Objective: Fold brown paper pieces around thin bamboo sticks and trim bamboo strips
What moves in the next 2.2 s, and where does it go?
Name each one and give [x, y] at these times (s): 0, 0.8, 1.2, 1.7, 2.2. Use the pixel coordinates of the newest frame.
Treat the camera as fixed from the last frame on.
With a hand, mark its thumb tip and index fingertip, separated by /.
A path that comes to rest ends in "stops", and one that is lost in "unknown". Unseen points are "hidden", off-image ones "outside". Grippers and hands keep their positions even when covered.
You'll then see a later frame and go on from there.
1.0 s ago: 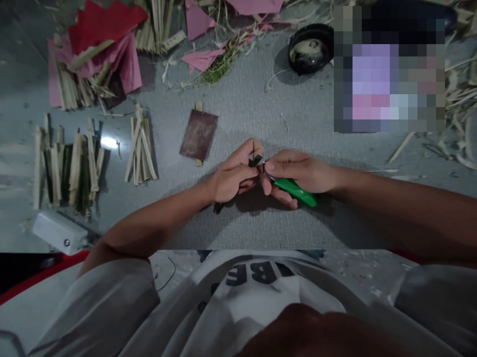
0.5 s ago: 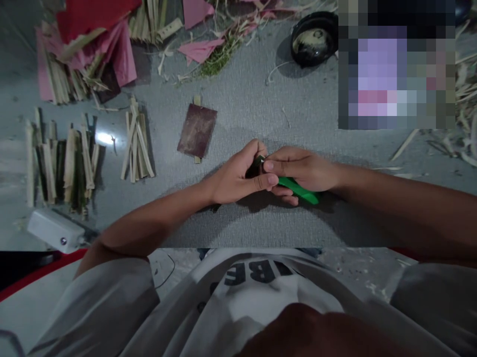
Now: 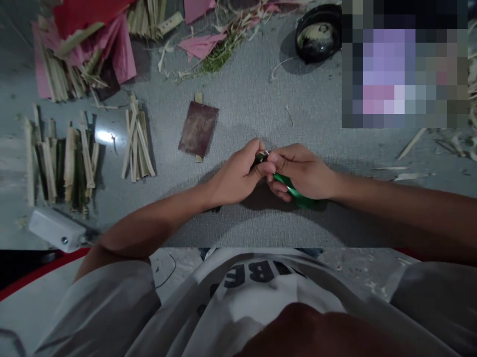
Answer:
left hand: [280, 175]/[254, 165] [282, 178]/[257, 165] [288, 179]/[255, 164] [287, 181]/[257, 166] [284, 167]/[256, 163]
right hand: [256, 158]/[272, 180] [260, 166]/[273, 183] [266, 161]/[279, 179] [260, 164]/[277, 185] [259, 155]/[271, 176]

